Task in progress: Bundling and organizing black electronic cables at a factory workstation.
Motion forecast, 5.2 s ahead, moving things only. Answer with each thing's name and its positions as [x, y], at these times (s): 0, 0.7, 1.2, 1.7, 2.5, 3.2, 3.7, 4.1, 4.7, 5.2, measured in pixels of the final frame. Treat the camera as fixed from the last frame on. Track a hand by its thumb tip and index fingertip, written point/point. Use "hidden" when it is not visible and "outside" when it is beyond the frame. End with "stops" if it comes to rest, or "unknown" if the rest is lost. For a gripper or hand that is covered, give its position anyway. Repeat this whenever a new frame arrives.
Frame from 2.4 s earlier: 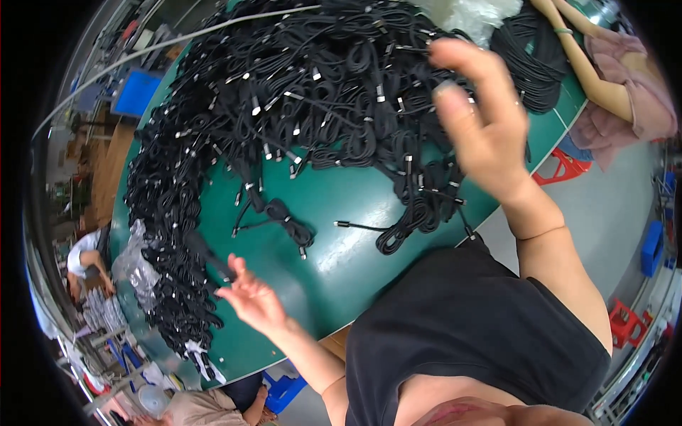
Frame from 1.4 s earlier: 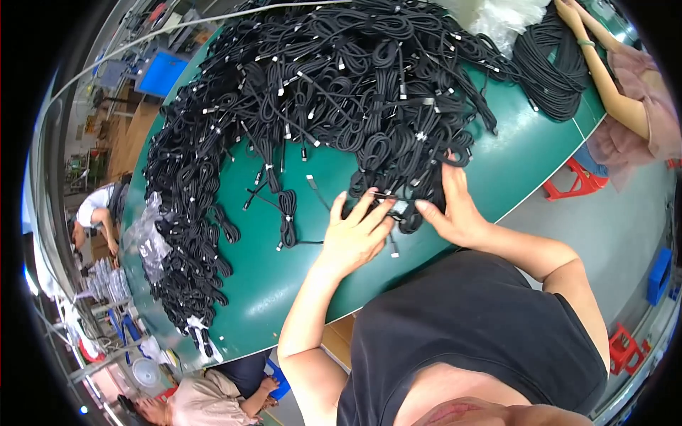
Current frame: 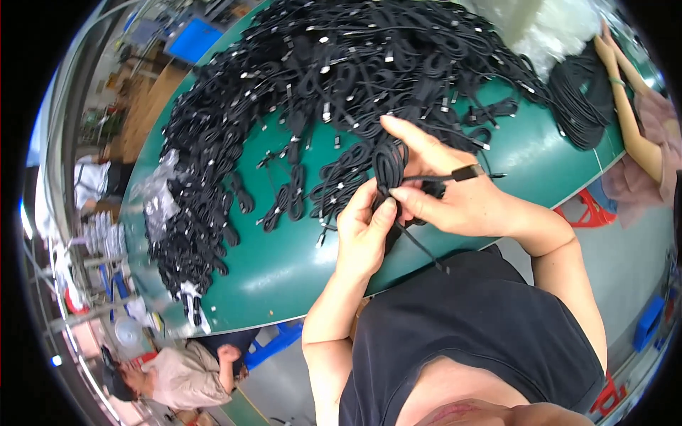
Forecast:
coiled black cable: [389, 186] [351, 203] [347, 211] [351, 204] [348, 199] [352, 203] [351, 199] [366, 195] [379, 198] [369, 212]
left hand: [394, 199]/[394, 170] [307, 204]/[342, 172] [339, 224]/[343, 192] [357, 217]/[360, 190] [305, 225]/[324, 185] [364, 216]/[366, 192] [358, 209]/[360, 184] [363, 212]/[358, 175] [343, 211]/[359, 191] [341, 232]/[337, 212]
right hand: [405, 197]/[386, 120] [398, 173]/[398, 170] [401, 208]/[400, 199] [395, 209]/[391, 199] [377, 201]/[361, 186] [392, 201]/[388, 190] [398, 206]/[398, 191] [395, 193]/[388, 172] [401, 185]/[390, 163] [402, 209]/[394, 191]

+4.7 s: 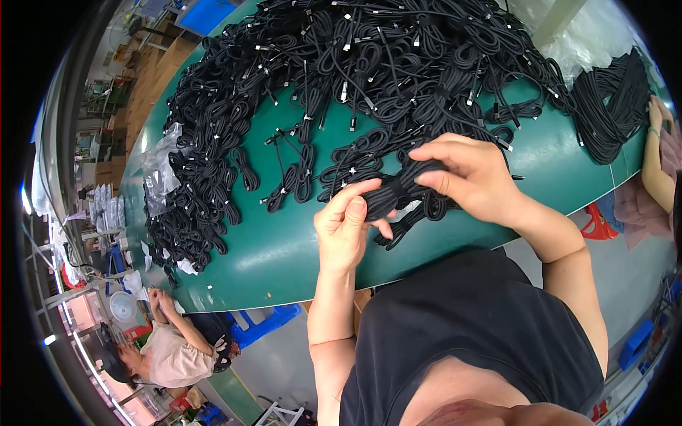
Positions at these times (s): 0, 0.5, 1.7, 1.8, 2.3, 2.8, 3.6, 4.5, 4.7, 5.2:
coiled black cable: [397, 190] [384, 202] hidden hidden hidden hidden hidden hidden hidden hidden
coiled black cable: hidden hidden [329, 119] [314, 122] [320, 101] [317, 109] [261, 134] [368, 104] [377, 130] [363, 120]
left hand: [358, 200]/[376, 179] [352, 220]/[349, 198] [331, 145]/[337, 100] [323, 136]/[328, 96] [322, 115]/[329, 94] [296, 121]/[330, 94] [213, 124]/[230, 99] [317, 103]/[360, 89] [339, 105]/[397, 118] [319, 105]/[389, 110]
right hand: [423, 179]/[414, 154] [420, 203]/[413, 183] [372, 147]/[356, 89] [354, 146]/[344, 104] [349, 133]/[336, 101] [375, 112]/[384, 96] [452, 56]/[436, 33] [472, 165]/[458, 101] [409, 110]/[382, 78] [410, 106]/[379, 45]

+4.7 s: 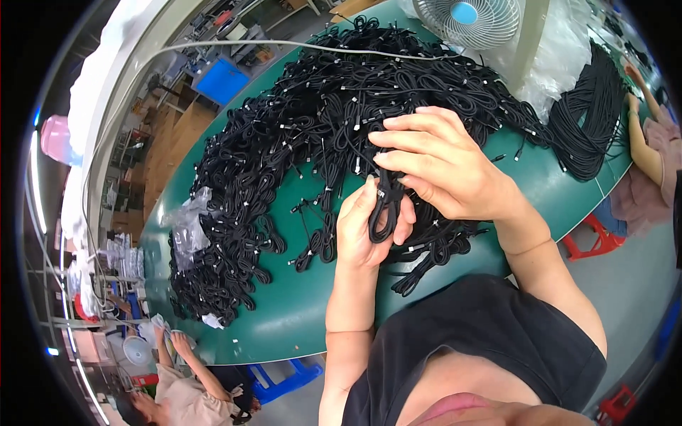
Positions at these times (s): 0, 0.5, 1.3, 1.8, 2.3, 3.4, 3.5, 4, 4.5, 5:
coiled black cable: [388, 197] [377, 191] [397, 171] [378, 180] [372, 172] [404, 177] [409, 177] [390, 165] [358, 173] [385, 169]
left hand: [359, 180]/[401, 186] [344, 181]/[395, 181] [357, 182]/[406, 186] [380, 188]/[375, 157] [366, 179]/[365, 149] [382, 181]/[387, 161] [392, 182]/[400, 162] [406, 181]/[406, 164] [340, 184]/[389, 158] [371, 182]/[400, 154]
right hand: [408, 180]/[388, 161] [409, 177]/[384, 136] [434, 166]/[429, 157] [410, 194]/[412, 183] [412, 192]/[407, 177] [423, 147]/[411, 141] [424, 140]/[414, 136] [403, 135]/[393, 126] [414, 142]/[400, 124] [427, 177]/[413, 143]

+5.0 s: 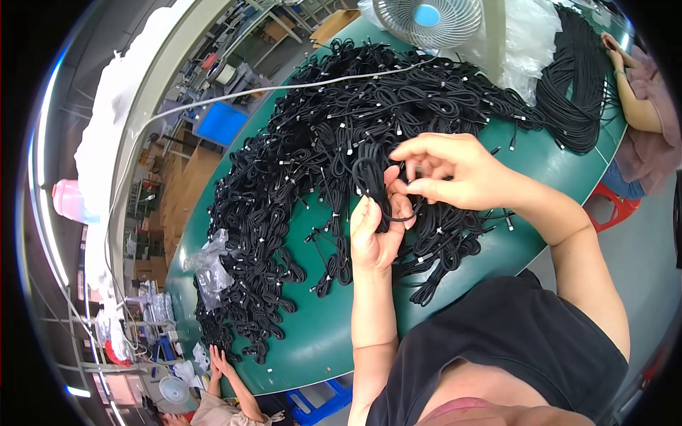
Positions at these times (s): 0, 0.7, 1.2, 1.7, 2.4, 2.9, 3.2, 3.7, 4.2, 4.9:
coiled black cable: [376, 190] [381, 192] [385, 195] [406, 206] [397, 196] [412, 199] [414, 197] [422, 196] [449, 218] [470, 234]
left hand: [365, 204]/[390, 171] [371, 211]/[400, 180] [384, 217]/[395, 168] [393, 233]/[419, 178] [383, 216]/[411, 195] [398, 222]/[420, 182] [404, 217]/[417, 176] [415, 219]/[428, 184] [434, 242]/[457, 227] [447, 249]/[482, 220]
right hand: [416, 190]/[396, 160] [403, 189]/[398, 185] [415, 191]/[403, 187] [392, 156]/[383, 150] [426, 214]/[425, 204] [447, 222]/[453, 214] [452, 227]/[455, 223] [464, 196]/[458, 155] [440, 227]/[423, 170] [445, 239]/[416, 226]

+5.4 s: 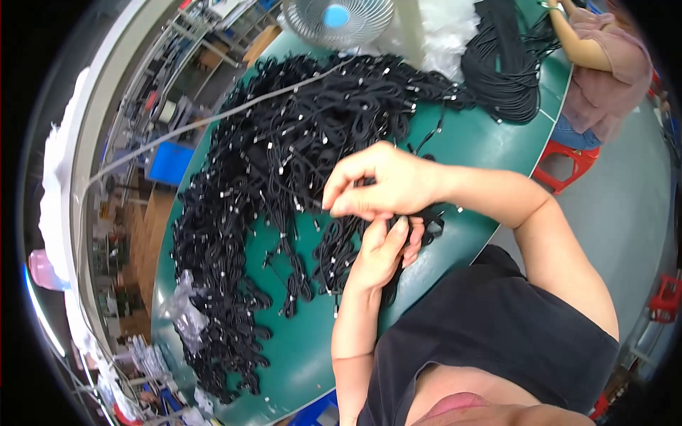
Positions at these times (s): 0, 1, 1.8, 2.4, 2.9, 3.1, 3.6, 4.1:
coiled black cable: [396, 224] [389, 206] [337, 210] [349, 208] [360, 204] [369, 193] [319, 251] [327, 213]
left hand: [403, 220]/[412, 221] [400, 221]/[403, 214] [352, 238]/[368, 233] [372, 220]/[357, 213] [374, 225]/[369, 212] [382, 220]/[387, 203] [275, 237]/[290, 222] [283, 233]/[323, 217]
right hand: [334, 211]/[332, 211] [414, 237]/[417, 227] [367, 210]/[384, 194] [364, 223]/[379, 212] [373, 188]/[338, 169] [377, 170]/[353, 162] [308, 242]/[294, 250] [369, 175]/[366, 170]

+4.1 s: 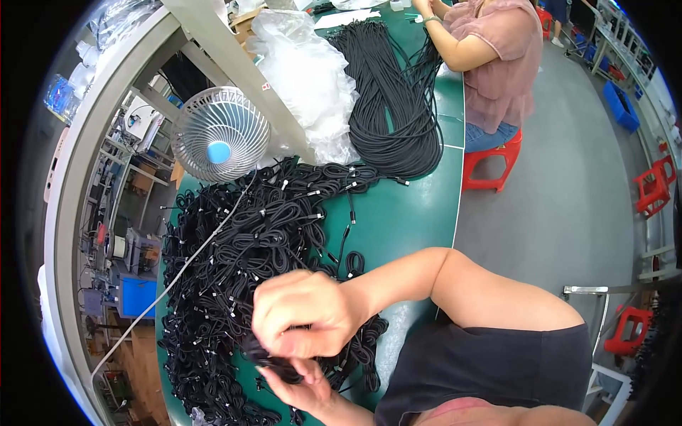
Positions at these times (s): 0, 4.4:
left hand: [255, 372]/[279, 350] [232, 387]/[226, 373]
right hand: [279, 349]/[277, 342] [517, 145]/[503, 135]

